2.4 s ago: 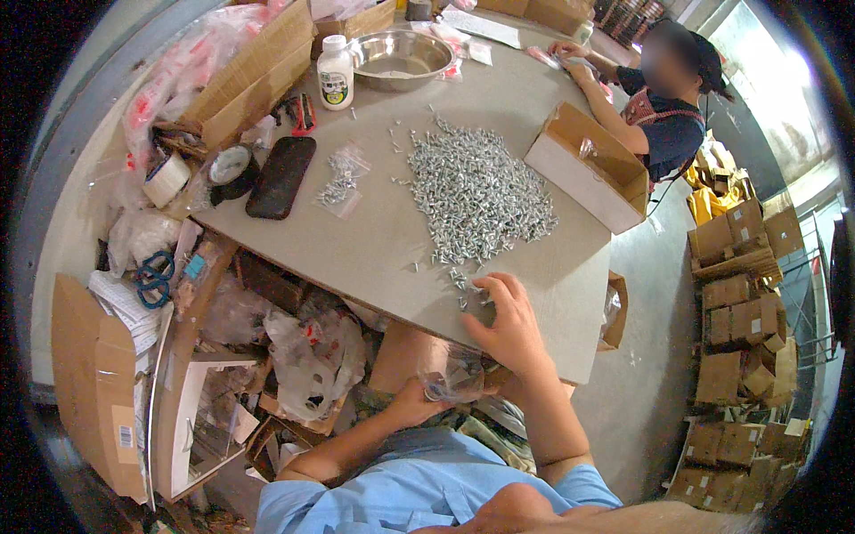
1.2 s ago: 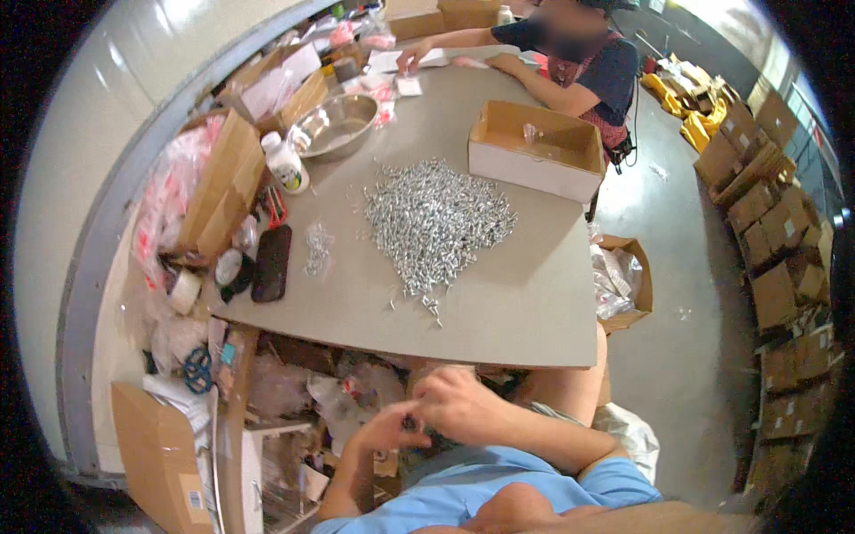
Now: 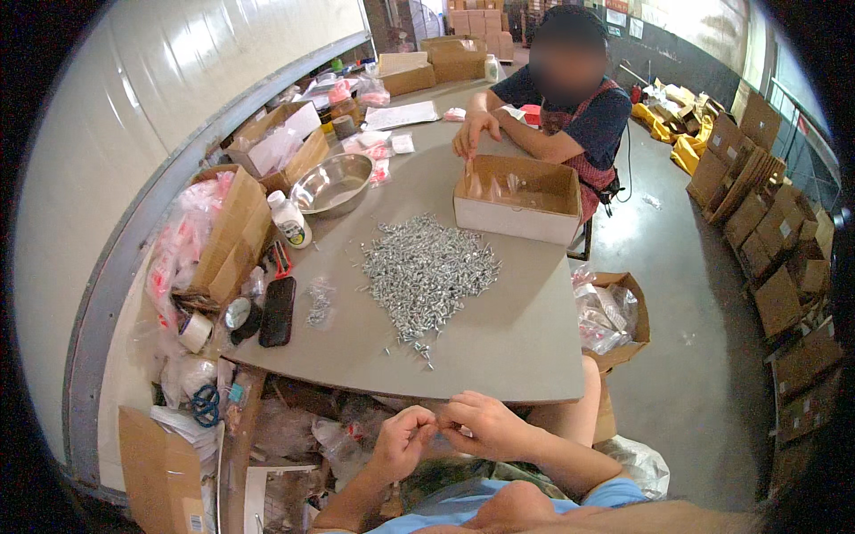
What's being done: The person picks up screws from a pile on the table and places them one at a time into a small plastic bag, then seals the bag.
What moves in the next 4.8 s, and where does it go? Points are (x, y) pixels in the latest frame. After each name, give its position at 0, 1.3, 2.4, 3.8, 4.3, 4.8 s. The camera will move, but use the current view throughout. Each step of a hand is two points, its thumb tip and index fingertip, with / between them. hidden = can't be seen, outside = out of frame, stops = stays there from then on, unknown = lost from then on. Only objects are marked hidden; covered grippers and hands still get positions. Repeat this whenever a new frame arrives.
small clear zip bag: (436, 441) (316, 300) stops
small clear zip bag: hidden hidden (443, 174) (391, 434) (460, 450) (459, 449)
small bunch of silver screws: hidden hidden hidden (428, 350) (443, 361) (444, 366)
left hand: (435, 425)/(432, 424) (378, 340)/(360, 316) (374, 340)/(354, 321) (391, 427)/(389, 423) (476, 449)/(465, 443) (474, 446)/(464, 438)
right hand: (447, 432)/(448, 426) (436, 177)/(454, 185) (452, 161)/(455, 155) (437, 371)/(430, 350) (440, 369)/(439, 350) (441, 370)/(439, 359)

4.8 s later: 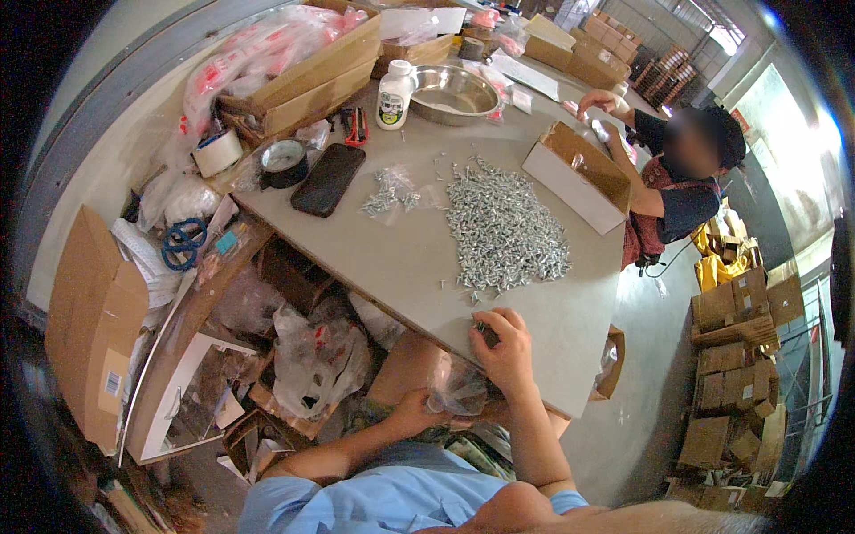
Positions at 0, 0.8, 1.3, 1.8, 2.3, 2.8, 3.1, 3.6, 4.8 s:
small bunch of silver screws: (484, 328) (494, 304) (481, 311) (490, 316) (498, 321) (495, 323) (501, 328) (509, 333) (513, 301)
left hand: (453, 414)/(443, 401) (454, 422)/(450, 407) (460, 422)/(459, 410) (458, 420)/(459, 407) (450, 418)/(448, 399) stops
right hand: (478, 331)/(481, 319) (496, 314)/(501, 292) (474, 309)/(479, 303) (522, 301)/(527, 279) (494, 338)/(503, 317) (489, 330)/(499, 318) (492, 326)/(500, 321) (495, 332)/(498, 326) (507, 304)/(513, 287)

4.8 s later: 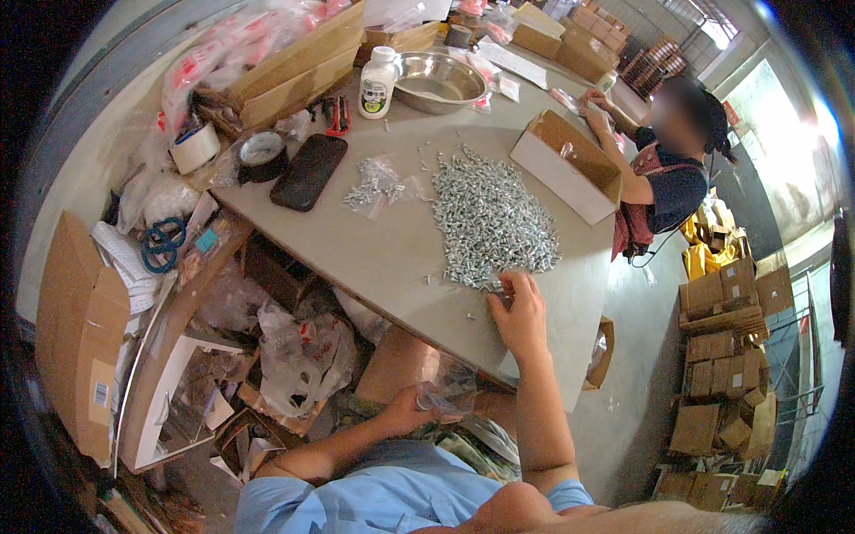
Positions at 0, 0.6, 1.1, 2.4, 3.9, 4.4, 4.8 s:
small clear zip bag: (422, 407) (422, 407) (420, 404) (443, 396) (382, 219) (386, 217) (388, 215)
small clear zip bag: hidden hidden hidden hidden (566, 154) (589, 168) (594, 183)
small bunch of silver screws: (502, 294) (506, 306) (477, 370) hidden hidden hidden hidden
left hand: (444, 412)/(437, 397) (445, 412)/(438, 400) (441, 403)/(433, 392) (436, 381)/(429, 373) (395, 249)/(386, 230) (402, 249)/(391, 231) (405, 248)/(396, 231)
right hand: (495, 297)/(502, 279) (504, 307)/(503, 298) (474, 378)/(472, 367) (453, 392)/(458, 386) (557, 151)/(561, 167) (595, 169)/(604, 158) (595, 194)/(603, 185)

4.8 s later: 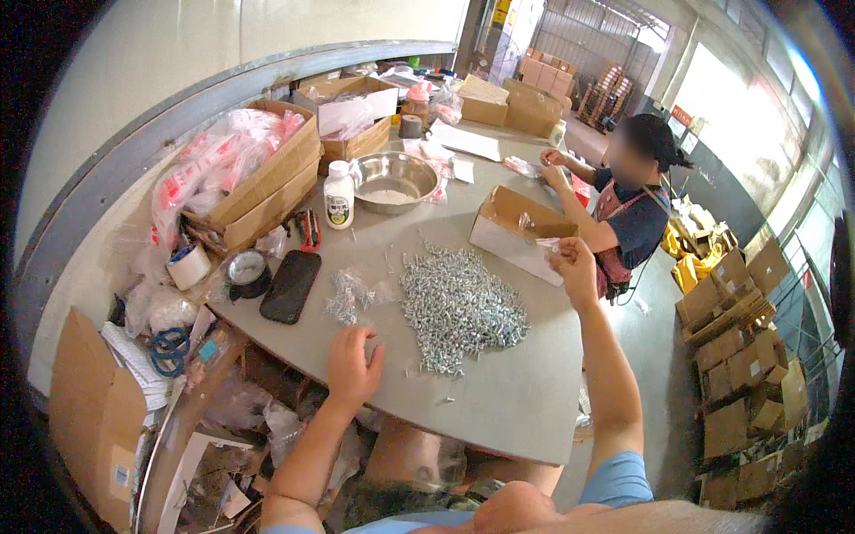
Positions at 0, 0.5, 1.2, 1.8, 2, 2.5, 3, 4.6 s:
small clear zip bag: (549, 247) (447, 421) (380, 461) (423, 482) stops
small bunch of silver screws: hidden hidden (460, 396) (471, 396) (479, 404) (461, 393) (462, 401) (425, 379)
left hand: (381, 347)/(371, 334) (434, 417)/(437, 410) (385, 457)/(385, 450) (441, 490)/(436, 478) (444, 488)/(439, 476) (444, 492)/(441, 481) stops
right hand: (552, 257)/(558, 246) (465, 430)/(470, 412) (481, 414)/(468, 389) (472, 401)/(471, 389) (473, 404)/(474, 395) (456, 400)/(463, 387) (459, 405)/(462, 393) (421, 387)/(426, 369)

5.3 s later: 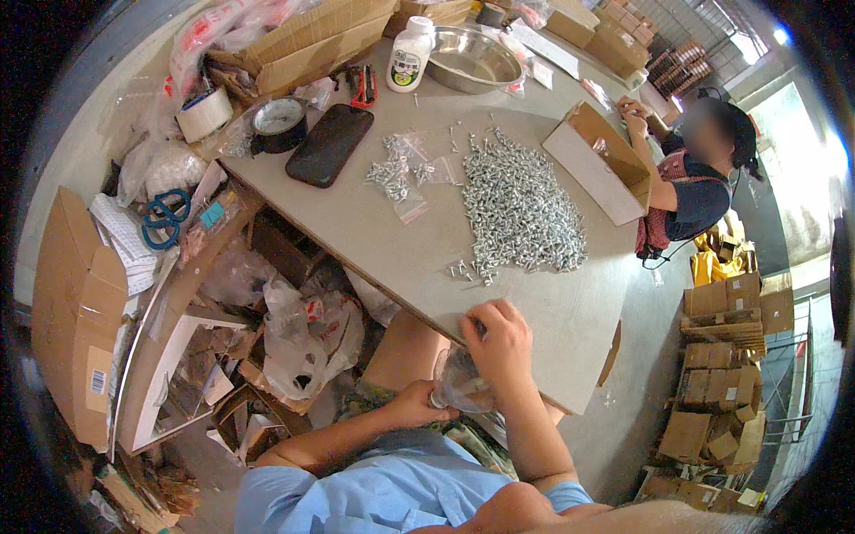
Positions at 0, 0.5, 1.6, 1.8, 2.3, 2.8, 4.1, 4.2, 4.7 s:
small clear zip bag: (436, 405) (437, 403) (411, 387) (414, 398) (449, 393) (460, 398) (397, 153) stops
small bunch of silver screws: (477, 327) (497, 281) (464, 376) hidden hidden hidden hidden hidden hidden
left hand: (456, 418)/(455, 402) (456, 415)/(454, 400) (415, 405)/(411, 389) (422, 428)/(429, 394) (443, 389)/(440, 377) (457, 377)/(446, 375) (424, 202)/(411, 166) stops
right hand: (468, 323)/(473, 314) (492, 285)/(500, 275) (458, 383)/(457, 374) (423, 417)/(419, 404) (455, 397)/(460, 385) (470, 393)/(477, 387) (577, 152)/(580, 159) (576, 158)/(575, 160) (579, 157)/(586, 160)

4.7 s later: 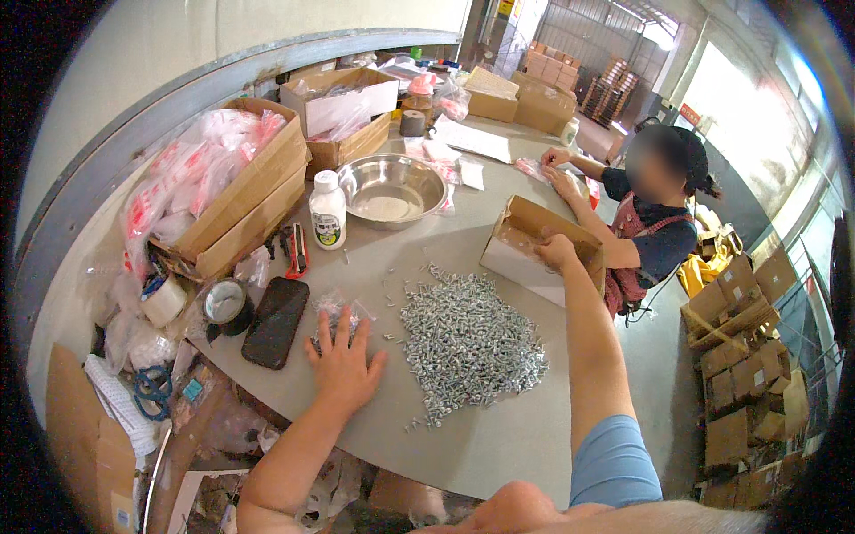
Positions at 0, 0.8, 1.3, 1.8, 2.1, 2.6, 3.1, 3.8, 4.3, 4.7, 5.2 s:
small clear zip bag: (540, 250) (508, 404) (485, 501) (391, 532) (385, 519) (395, 525) (425, 523) (428, 525) stops
small bunch of silver screws: hidden hidden hidden hidden (479, 425) (463, 445) (476, 462) (470, 457) (466, 461) (467, 457) (457, 425)
left hand: (383, 356)/(366, 323) (468, 435)/(466, 408) (477, 507)/(482, 502) (397, 514)/(390, 512) (390, 511)/(388, 507) (405, 521)/(400, 519) (445, 528)/(440, 517) (450, 533)/(451, 524) stops
right hand: (535, 247)/(544, 246) (519, 384)/(522, 377) (499, 472)/(495, 460) (438, 445)/(454, 401) (458, 454)/(487, 406) (461, 476)/(469, 437) (477, 474)/(484, 450) (459, 469)/(464, 450) (456, 458)/(460, 451) (455, 467)/(453, 457) (456, 433)/(457, 419)

